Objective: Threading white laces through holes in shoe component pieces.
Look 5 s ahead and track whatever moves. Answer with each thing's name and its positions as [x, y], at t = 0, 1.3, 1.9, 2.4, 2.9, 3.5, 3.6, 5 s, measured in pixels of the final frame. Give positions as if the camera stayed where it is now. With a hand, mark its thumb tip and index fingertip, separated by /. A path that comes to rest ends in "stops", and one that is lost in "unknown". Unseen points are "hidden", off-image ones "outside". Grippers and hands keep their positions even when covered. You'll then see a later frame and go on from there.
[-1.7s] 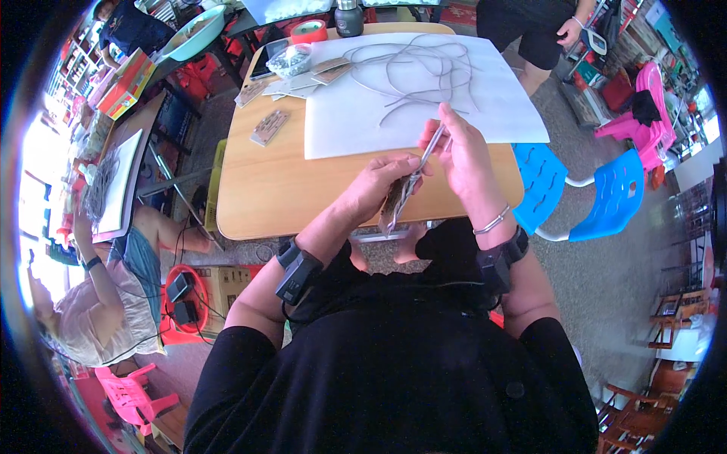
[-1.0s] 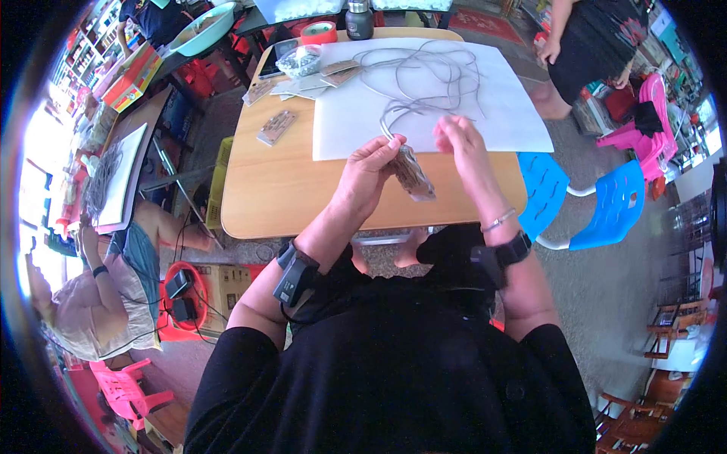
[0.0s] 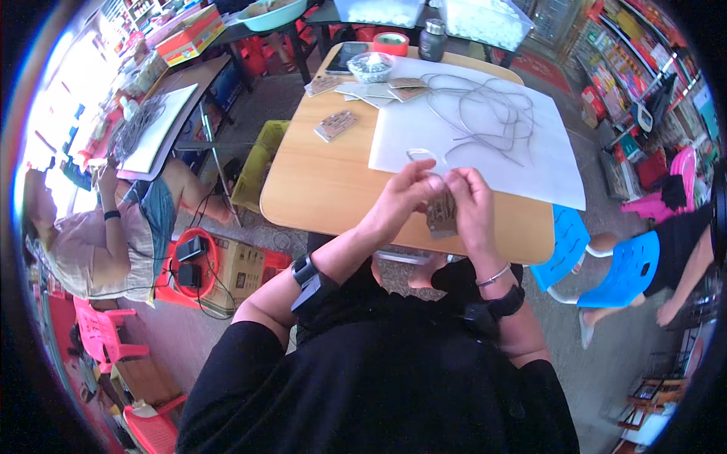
brown printed shoe piece (second): hidden hidden hidden [372, 131] [389, 171] [402, 177] [401, 178] [463, 179]
brown printed shoe piece (third): [335, 125] [335, 125] [320, 140] [307, 154] [319, 155] stops
left hand: [431, 177]/[437, 177] [386, 115]/[386, 97] [366, 136]/[365, 120] [360, 115]/[359, 111] [373, 152]/[374, 151] [389, 167]/[386, 158] [388, 167]/[385, 158] [458, 165]/[457, 157]
right hand: [445, 174]/[442, 176] [459, 206]/[456, 207] [455, 198]/[453, 199] [449, 193]/[447, 195] [449, 190]/[446, 191] [457, 191]/[452, 194] [456, 191]/[452, 194] [476, 185]/[475, 183]

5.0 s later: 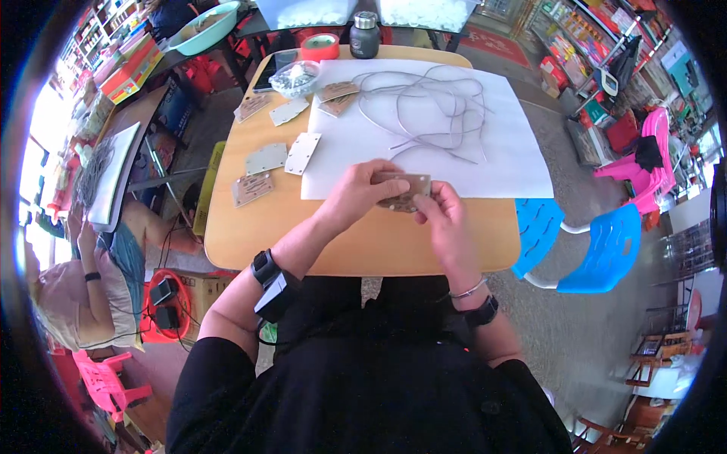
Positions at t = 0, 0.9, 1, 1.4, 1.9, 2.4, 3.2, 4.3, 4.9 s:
brown printed shoe piece (second): [404, 192] [388, 174] [385, 168] [387, 169] [390, 174] [394, 183] [388, 184] [387, 184] [394, 182]
white lace (second): [420, 148] [420, 143] [420, 136] [418, 138] [412, 145] [409, 153] [402, 152] [402, 155] hidden
left hand: [396, 178]/[396, 168] [385, 171]/[388, 166] [379, 161]/[382, 157] [383, 159]/[384, 155] [389, 168]/[390, 162] [392, 176]/[390, 173] [392, 166]/[393, 167] [391, 169]/[393, 170] [399, 168]/[399, 166]
right hand: [420, 196]/[420, 194] [437, 182]/[427, 170] [437, 166]/[427, 154] [411, 157]/[406, 149] [411, 159]/[407, 158] [411, 164]/[407, 164] [410, 166]/[405, 165] [403, 163]/[399, 163] [418, 158]/[409, 151]

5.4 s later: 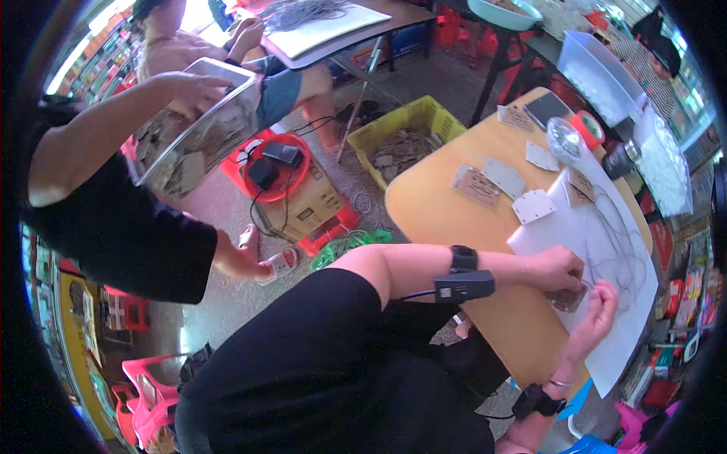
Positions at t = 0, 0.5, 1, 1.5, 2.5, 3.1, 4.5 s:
brown printed shoe piece (second): [567, 295] [575, 295] [465, 341] [432, 315] [469, 344] [465, 341] [542, 324]
white lace (second): hidden hidden [534, 333] [519, 329] [528, 346] [558, 360] [523, 359]
left hand: [575, 287]/[574, 280] [585, 289]/[593, 283] [482, 338]/[496, 336] [460, 311]/[467, 305] [504, 341]/[504, 333] [469, 343]/[469, 333] [546, 325]/[545, 314]
right hand: [597, 294]/[594, 293] [626, 420]/[634, 407] [574, 331]/[569, 316] [575, 332]/[573, 321] [542, 350]/[546, 333] [614, 373]/[614, 364] [557, 324]/[554, 319]

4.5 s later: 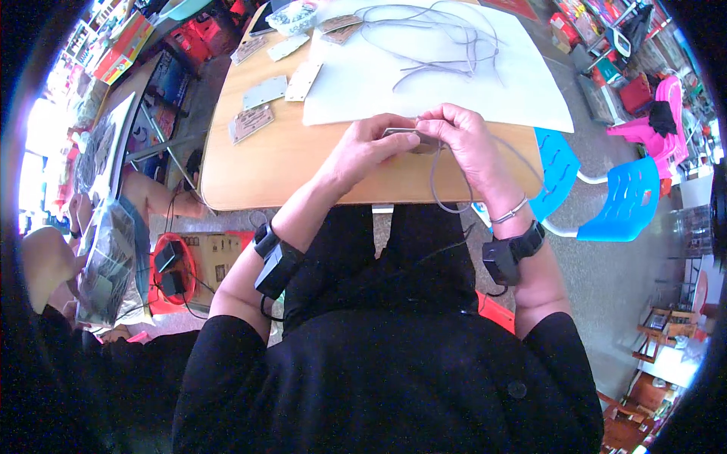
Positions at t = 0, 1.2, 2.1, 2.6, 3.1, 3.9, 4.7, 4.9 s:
brown printed shoe piece (second): [413, 140] [414, 136] [418, 143] [417, 146] [419, 150] stops
white lace (second): [436, 182] [447, 183] [445, 191] [439, 194] [430, 197] [426, 202] [433, 206] [434, 205]
left hand: [414, 137]/[412, 131] [405, 126]/[404, 136] [402, 132]/[407, 142] [398, 138]/[408, 141] [397, 138]/[407, 143] stops
right hand: [424, 125]/[419, 126] [434, 101]/[422, 93] [419, 129]/[412, 131] [412, 133]/[408, 133] [415, 133]/[411, 134] [416, 139]/[411, 140] [413, 137]/[409, 145] [417, 136]/[411, 137]

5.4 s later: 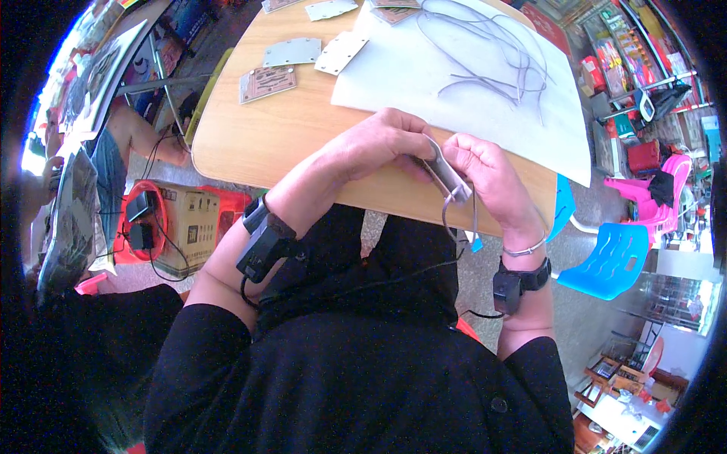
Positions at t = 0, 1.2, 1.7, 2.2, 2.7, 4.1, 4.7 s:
brown printed shoe piece (second): [445, 174] [450, 171] [450, 171] [436, 166] [448, 165] [438, 129] [433, 155]
white lace (second): [454, 227] [461, 221] [457, 219] [462, 212] [460, 182] [410, 194] [472, 145]
left hand: [434, 150]/[434, 157] [432, 151]/[430, 158] [434, 149]/[430, 157] [434, 146]/[438, 153] [428, 141]/[441, 147] [422, 117]/[428, 117] [411, 134]/[426, 149]
right hand: [449, 150]/[441, 161] [458, 151]/[452, 152] [454, 148]/[450, 162] [452, 155]/[445, 139] [525, 169]/[515, 166] [409, 280]/[410, 276] [512, 149]/[500, 175]

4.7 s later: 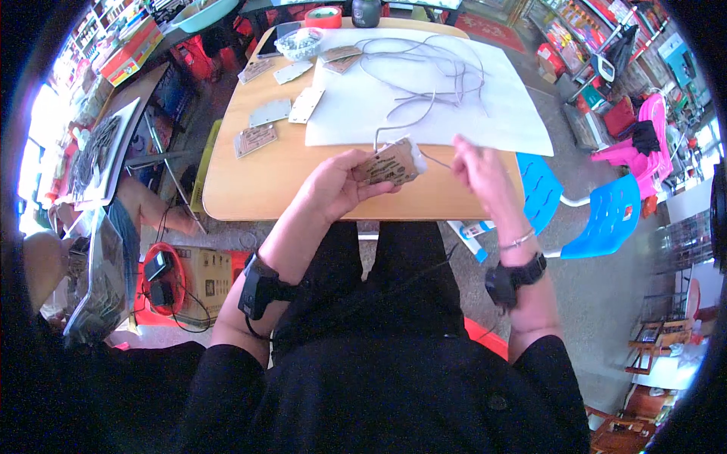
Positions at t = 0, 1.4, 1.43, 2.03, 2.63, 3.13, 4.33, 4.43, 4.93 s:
brown printed shoe piece (second): [392, 165] [402, 169] [400, 172] [399, 159] [401, 159] [398, 157] [400, 178] [401, 179] [412, 194]
white lace (second): [423, 148] [407, 139] [405, 139] [401, 139] [401, 141] [401, 138] [414, 156] [416, 154] [422, 169]
left hand: [369, 152]/[386, 162] [376, 163]/[396, 168] [378, 164]/[398, 169] [377, 158]/[400, 165] [381, 160]/[400, 165] [383, 159]/[399, 167] [391, 170]/[398, 172] [394, 173]/[400, 175] [405, 187]/[411, 189]
right hand: [457, 140]/[458, 166] [408, 177]/[412, 173] [408, 176]/[412, 174] [411, 180]/[416, 179] [411, 178]/[417, 177] [408, 178]/[415, 175] [404, 179]/[409, 178] [407, 180]/[414, 178] [422, 179]/[424, 182]

